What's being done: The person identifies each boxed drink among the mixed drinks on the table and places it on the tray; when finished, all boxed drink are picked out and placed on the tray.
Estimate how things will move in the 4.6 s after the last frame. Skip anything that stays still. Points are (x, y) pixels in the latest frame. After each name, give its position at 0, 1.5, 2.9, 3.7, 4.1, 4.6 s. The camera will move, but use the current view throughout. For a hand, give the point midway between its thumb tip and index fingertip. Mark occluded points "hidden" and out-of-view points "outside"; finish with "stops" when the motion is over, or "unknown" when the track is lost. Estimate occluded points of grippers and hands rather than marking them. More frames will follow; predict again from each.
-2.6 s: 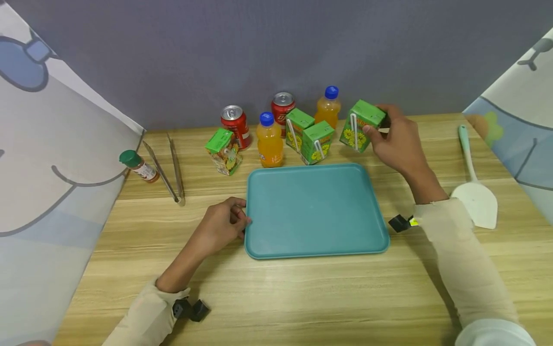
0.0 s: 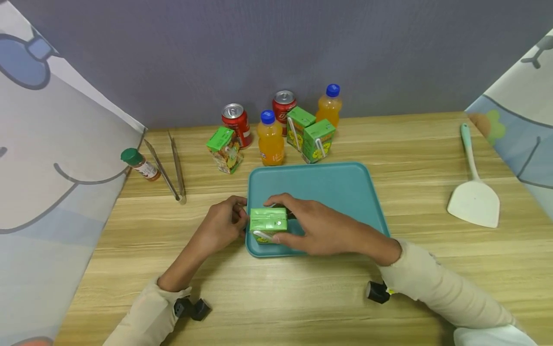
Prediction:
green drink box with straw: (319, 140) (318, 143) (311, 163) (278, 186) (271, 189) (269, 191)
right hand: (268, 223) (322, 131) (318, 155) (283, 181) (274, 186) (272, 190)

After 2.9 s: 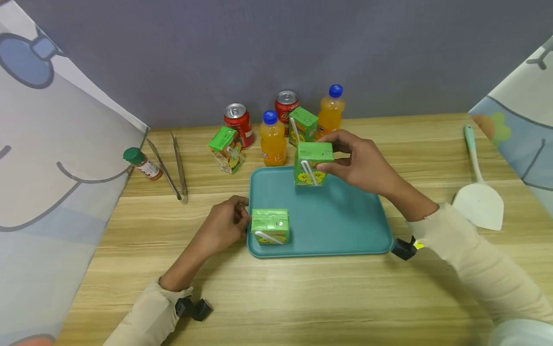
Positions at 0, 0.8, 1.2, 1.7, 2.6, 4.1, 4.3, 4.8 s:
green drink box with straw: (313, 163) (280, 186) (272, 189) stops
green drink box with straw: (302, 126) (302, 126) (302, 126) (302, 126) (302, 126) (313, 131) (323, 139) (347, 156)
right hand: (320, 155) (284, 182) (276, 186) (274, 190) (299, 126) (322, 120) (334, 128) (358, 146)

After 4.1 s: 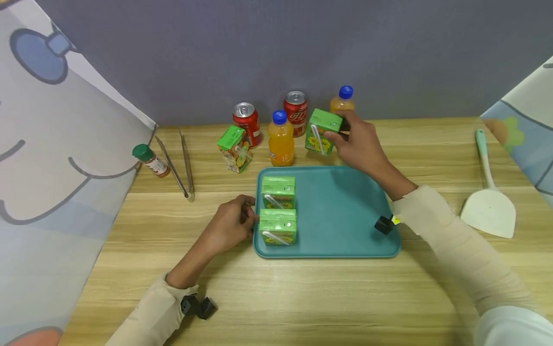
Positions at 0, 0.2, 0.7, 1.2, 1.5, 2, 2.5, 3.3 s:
green drink box with straw: (323, 132) (334, 140) (357, 158) (365, 165) (367, 165) (366, 166) (366, 166) hidden
right hand: (332, 121) (344, 129) (368, 148) (377, 154) (379, 153) (376, 141) (334, 112) (229, 115)

